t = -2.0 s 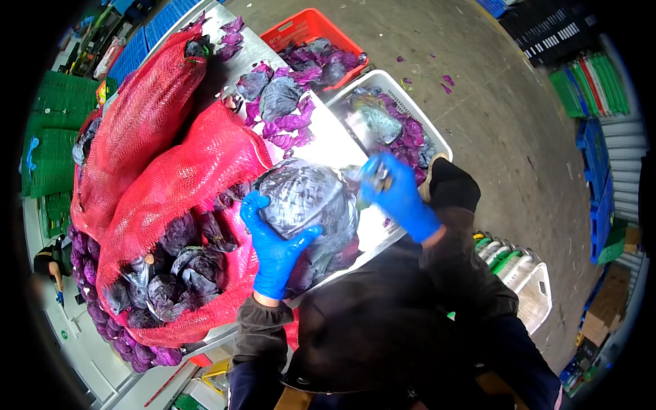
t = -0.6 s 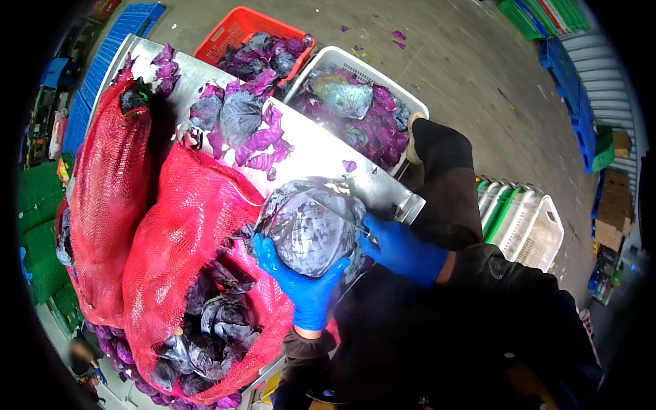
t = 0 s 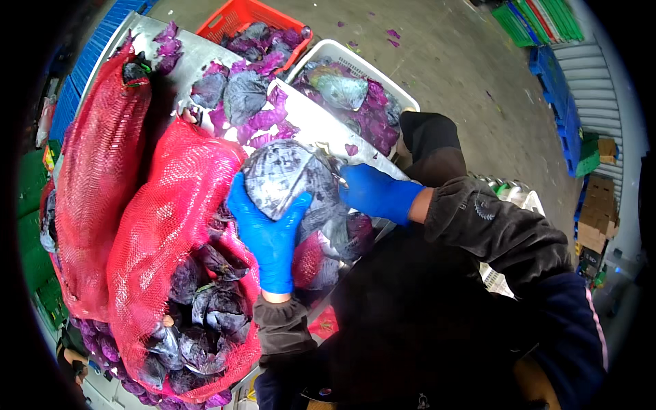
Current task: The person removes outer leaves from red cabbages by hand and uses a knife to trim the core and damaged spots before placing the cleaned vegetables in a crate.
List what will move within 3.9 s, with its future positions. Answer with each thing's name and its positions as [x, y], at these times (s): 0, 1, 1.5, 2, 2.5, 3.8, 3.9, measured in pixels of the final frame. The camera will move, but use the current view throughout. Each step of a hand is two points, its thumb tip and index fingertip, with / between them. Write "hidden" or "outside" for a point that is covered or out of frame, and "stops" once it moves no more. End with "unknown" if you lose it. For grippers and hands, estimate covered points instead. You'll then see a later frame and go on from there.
red cabbage head: [287, 180] [316, 194] [313, 189] [308, 186] [322, 189] [322, 195] [322, 196]
small knife: [339, 178] [357, 180] [347, 186] hidden hidden hidden hidden
left hand: [309, 200]/[239, 179] [320, 217]/[261, 192] [326, 214]/[265, 177] [324, 200]/[261, 183] [344, 201]/[279, 184] [351, 206]/[291, 192] [352, 208]/[291, 193]
right hand: [343, 196]/[346, 188] [364, 194]/[363, 183] [360, 199]/[357, 183] [343, 175]/[343, 171] stops

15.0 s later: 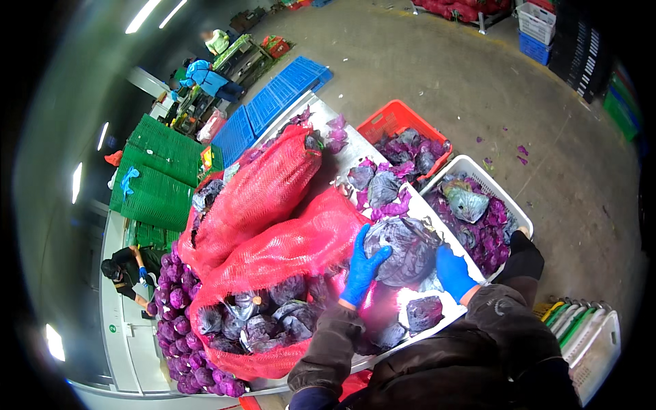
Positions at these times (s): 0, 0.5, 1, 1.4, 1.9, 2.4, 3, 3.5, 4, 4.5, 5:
red cabbage head: [400, 251] [410, 268] [401, 280] [390, 300] [394, 309] [416, 299] [417, 298] [404, 291] [401, 293] [402, 288] [402, 287]
small knife: hidden hidden [439, 246] [451, 231] [460, 227] [481, 220] [449, 280] [442, 284] [473, 266] [466, 263] [462, 271]
cabbage stem end with leaves: hidden hidden [433, 239] [441, 221] [450, 213] [476, 197] stops
left hand: [390, 250]/[368, 226] [400, 290]/[374, 252] [395, 284]/[367, 263] [371, 318]/[355, 289] [376, 324]/[358, 295] [407, 304]/[398, 270] [366, 257]/[357, 252] [347, 266]/[329, 255] [409, 295]/[389, 278] stops
right hand: [439, 259]/[440, 244] [445, 273]/[445, 256] [450, 266]/[448, 257] [458, 249]/[451, 242] [464, 243]/[462, 227] [477, 234]/[477, 218] [432, 296]/[437, 261] [424, 298]/[441, 271] [463, 286]/[464, 281] [463, 285]/[463, 290] [460, 290]/[460, 291]

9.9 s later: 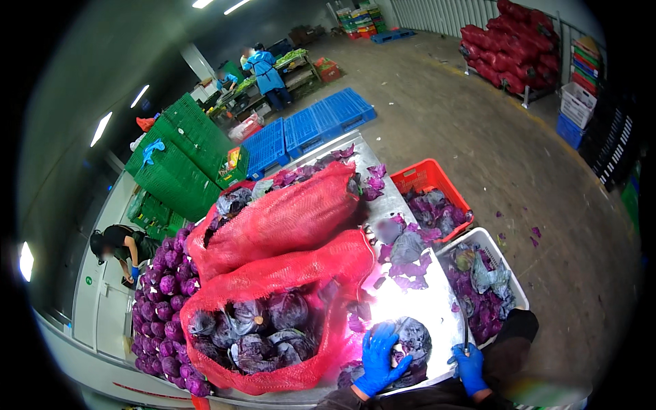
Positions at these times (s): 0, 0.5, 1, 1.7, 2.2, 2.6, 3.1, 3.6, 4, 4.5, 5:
red cabbage head: [402, 345] [401, 348] [400, 348] [408, 349] [404, 340] [415, 330] [424, 324] [421, 331] [422, 321] [426, 335] [419, 332]
small knife: [465, 333] [464, 333] [464, 331] [432, 330] [444, 322] [436, 322] [434, 302] [449, 301] [426, 314] [458, 283] [476, 293]
purple cabbage leaf: hidden hidden hidden hidden hidden hidden hidden hidden hidden [444, 294] [459, 313]
left hand: [411, 356]/[398, 336] [411, 355]/[397, 328] [411, 354]/[398, 329] [423, 357]/[417, 332] [399, 347]/[377, 322] [423, 348]/[387, 313] [437, 346]/[404, 305] [411, 353]/[410, 298] [431, 340]/[398, 302] [435, 348]/[414, 308] [407, 358]/[405, 308]
right hand: [455, 350]/[455, 350] [454, 350]/[454, 349] [454, 347]/[454, 349] [428, 335]/[433, 315] [434, 329]/[444, 311] [427, 333]/[440, 312] [437, 306]/[442, 300] [439, 308]/[449, 288] [432, 325]/[444, 298] [454, 290]/[458, 298] [460, 304]/[473, 282]

